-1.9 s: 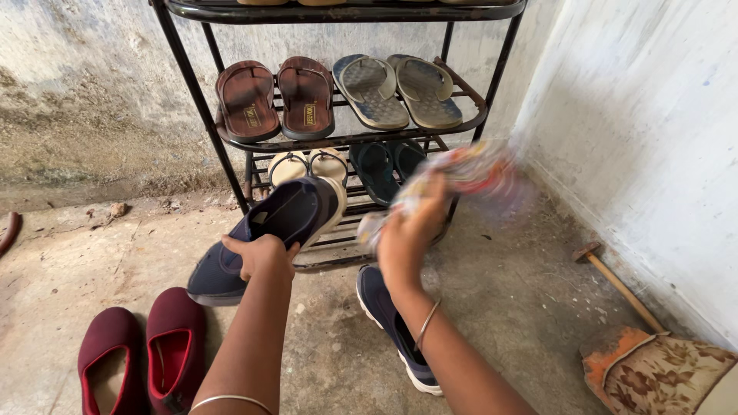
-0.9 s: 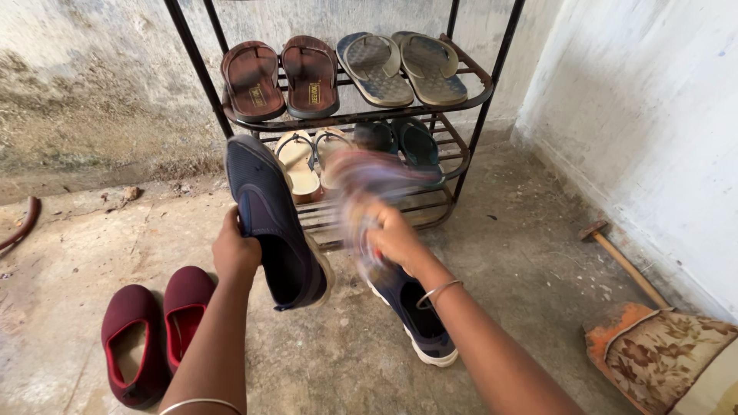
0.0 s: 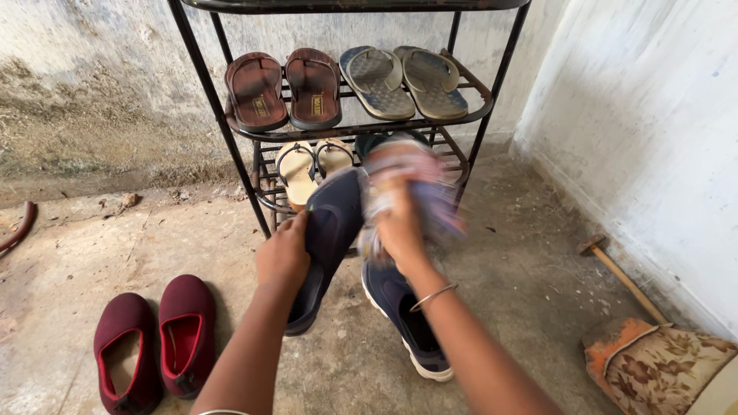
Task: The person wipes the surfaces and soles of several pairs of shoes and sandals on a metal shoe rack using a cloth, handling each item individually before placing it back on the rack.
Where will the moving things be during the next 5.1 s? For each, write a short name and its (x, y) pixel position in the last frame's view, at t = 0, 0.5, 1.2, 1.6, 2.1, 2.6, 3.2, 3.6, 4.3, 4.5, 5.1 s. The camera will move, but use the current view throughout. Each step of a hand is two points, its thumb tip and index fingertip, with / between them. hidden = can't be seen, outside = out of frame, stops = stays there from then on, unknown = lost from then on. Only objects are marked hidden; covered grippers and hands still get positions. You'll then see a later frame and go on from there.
navy slip-on sneaker: (323, 244) (322, 240) (332, 220) (338, 215) (370, 196) (369, 205) (337, 216) (323, 236) (321, 231) (321, 234) (331, 227)
colorful patterned cloth: (406, 190) (373, 195) (430, 178) (386, 214) (385, 258) (380, 263) (417, 231) (386, 195) (411, 166) (369, 203) (430, 169)
left hand: (293, 247)/(303, 209) (311, 232)/(317, 201) (312, 219)/(313, 195) (315, 212)/(311, 196) (364, 222)/(376, 198) (366, 219)/(329, 191) (333, 223)/(315, 199) (316, 235)/(302, 220) (319, 233)/(297, 216) (322, 232)/(301, 221) (329, 233)/(302, 222)
right hand: (403, 202)/(424, 167) (386, 209)/(390, 171) (438, 184)/(445, 160) (394, 211)/(392, 200) (389, 201)/(394, 204) (392, 210)/(400, 205) (428, 215)/(446, 209) (410, 196)/(409, 178) (398, 188)/(407, 161) (396, 191)/(388, 178) (444, 181)/(454, 159)

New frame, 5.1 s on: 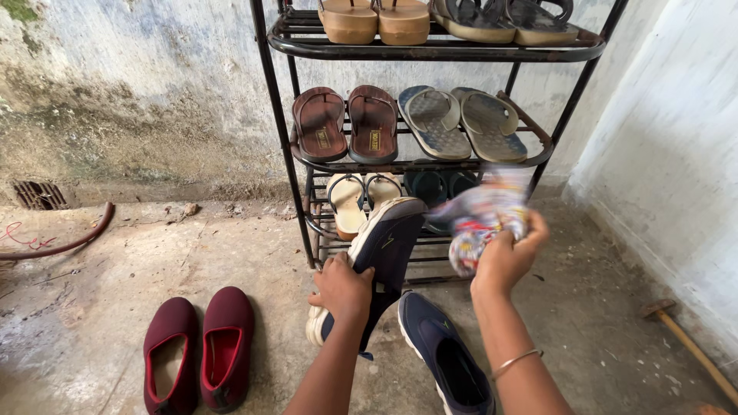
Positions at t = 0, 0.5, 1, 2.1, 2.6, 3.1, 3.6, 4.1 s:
navy slip-on sneaker: (375, 267) (386, 264) (413, 272) (380, 296) (339, 290) (311, 277) (300, 272) (293, 273)
colorful patterned cloth: (484, 221) (450, 269) (454, 310) (475, 245) (461, 222) (478, 211) (488, 216) (477, 242)
left hand: (372, 274)/(346, 258) (384, 270)/(358, 261) (413, 274)/(386, 259) (394, 276)/(333, 251) (350, 263)/(263, 281) (325, 247)/(242, 293) (300, 241)/(241, 307) (287, 241)/(242, 316)
right hand: (498, 236)/(511, 213) (447, 254)/(455, 251) (440, 261)/(436, 260) (492, 247)/(503, 238) (471, 233)/(474, 210) (474, 230)/(487, 201) (467, 233)/(492, 205) (430, 261)/(434, 227)

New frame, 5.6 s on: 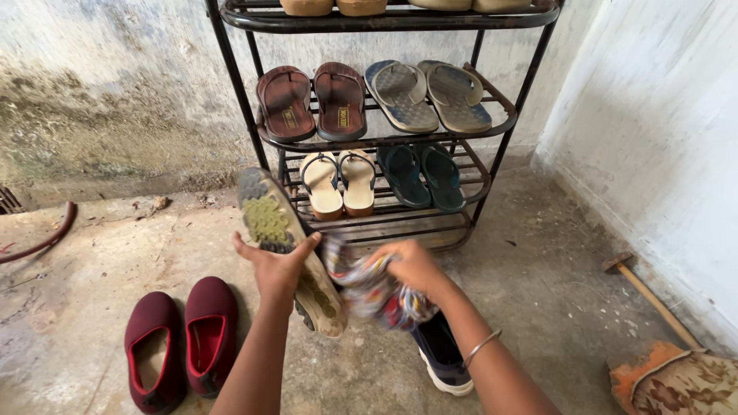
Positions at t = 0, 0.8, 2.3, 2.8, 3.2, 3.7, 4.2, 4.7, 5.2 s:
navy slip-on sneaker: (291, 251) (301, 233) (296, 276) (323, 251) (323, 255) (307, 254) (342, 250) (362, 249) (350, 273)
colorful patterned cloth: (375, 286) (451, 193) (367, 217) (365, 240) (414, 187) (363, 234) (393, 259) (406, 248) (375, 257)
left hand: (316, 238)/(232, 236) (332, 267)/(265, 210) (348, 276)/(308, 215) (350, 259)/(282, 232) (338, 242)/(281, 242) (307, 232)/(273, 247) (335, 234)/(317, 237) (351, 246)/(308, 239) (327, 267)/(316, 233)
right hand: (387, 271)/(365, 260) (423, 218)/(439, 191) (383, 229)/(361, 215) (377, 235)/(369, 208) (387, 212)/(396, 169) (385, 238)/(371, 210) (372, 246)/(392, 229) (395, 238)/(398, 228) (363, 263)/(364, 234)

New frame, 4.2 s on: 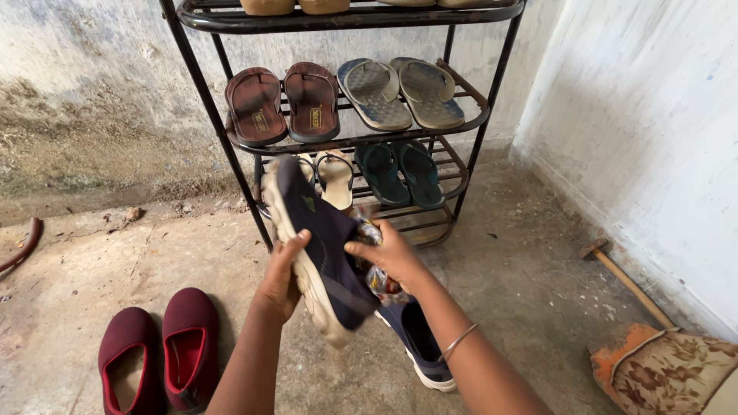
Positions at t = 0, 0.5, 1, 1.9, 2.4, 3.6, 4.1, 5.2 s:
navy slip-on sneaker: (319, 250) (340, 248) (331, 273) (319, 288) (326, 290) (276, 255) (247, 255) (324, 236)
colorful patterned cloth: (371, 256) (384, 245) (353, 255) (343, 255) (351, 252) (425, 190) (423, 184) (384, 310)
left hand: (310, 234)/(294, 238) (327, 246)/(285, 241) (306, 268)/(294, 234) (304, 277)/(308, 249) (318, 281)/(338, 260) (249, 275)/(214, 239) (240, 282)/(196, 280) (305, 255)/(282, 200)
right hand: (349, 244)/(369, 226) (372, 235)/(375, 224) (341, 262)/(340, 232) (364, 252)/(359, 231) (376, 240)/(356, 234) (419, 210)/(432, 172) (400, 208)/(422, 173) (372, 255)/(377, 246)

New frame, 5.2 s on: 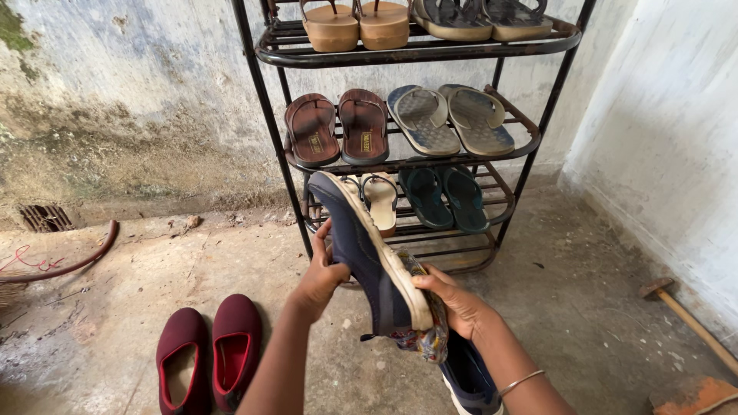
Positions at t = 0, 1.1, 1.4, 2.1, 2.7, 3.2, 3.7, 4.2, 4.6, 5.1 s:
navy slip-on sneaker: (371, 256) (360, 289) (371, 318) (337, 292) (302, 276) (320, 269) (349, 289) (359, 299) (360, 303) (347, 281)
colorful patterned cloth: (427, 334) (448, 240) (403, 270) (459, 226) (437, 255) (426, 302) (412, 286) (428, 235) (420, 245) (434, 251)
left hand: (354, 273)/(334, 220) (363, 261)/(323, 242) (387, 285)/(351, 247) (333, 261)/(296, 255) (287, 250)/(241, 286) (311, 240)/(264, 246) (350, 257)/(326, 235) (375, 279)/(345, 246) (376, 286)/(357, 247) (338, 252)/(327, 237)
right hand: (418, 278)/(421, 269) (472, 247)/(475, 225) (430, 269)/(406, 256) (468, 234)/(485, 209) (445, 269)/(449, 233) (446, 293)/(426, 283) (428, 285)/(410, 275) (457, 237)/(450, 215) (449, 242)/(435, 222) (460, 248)/(454, 227)

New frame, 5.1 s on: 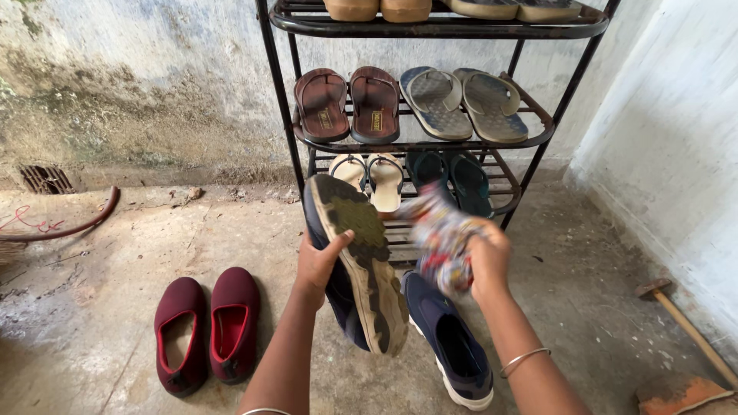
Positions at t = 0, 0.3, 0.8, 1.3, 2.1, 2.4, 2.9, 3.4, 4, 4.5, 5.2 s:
navy slip-on sneaker: (355, 265) (352, 263) (324, 260) (298, 262) (339, 254) (351, 266) (364, 285) (376, 297) (394, 324) (403, 331) (404, 331)
navy slip-on sneaker: (447, 339) (447, 339) (447, 339) (447, 339) (447, 339) (447, 339) (447, 339) (447, 339) (447, 339) (454, 320) (446, 319)
colorful patterned cloth: (443, 242) (425, 282) (416, 279) (400, 265) (416, 292) (459, 221) (485, 213) (430, 296) (510, 268) (490, 286) (490, 286)
left hand: (349, 235)/(337, 220) (339, 231)/(326, 219) (318, 227)/(275, 229) (296, 233)/(250, 266) (339, 223)/(309, 217) (355, 236)/(329, 225) (382, 262)/(358, 241) (396, 266)/(358, 244) (413, 287)/(383, 276) (411, 296)/(384, 286) (403, 299)/(388, 297)
right hand: (470, 240)/(466, 220) (442, 282)/(419, 268) (446, 271)/(423, 261) (431, 256)/(413, 238) (436, 277)/(414, 268) (463, 237)/(484, 202) (467, 228)/(469, 203) (437, 294)/(416, 278) (495, 288)/(504, 266) (456, 309)/(459, 291) (455, 307)/(452, 294)

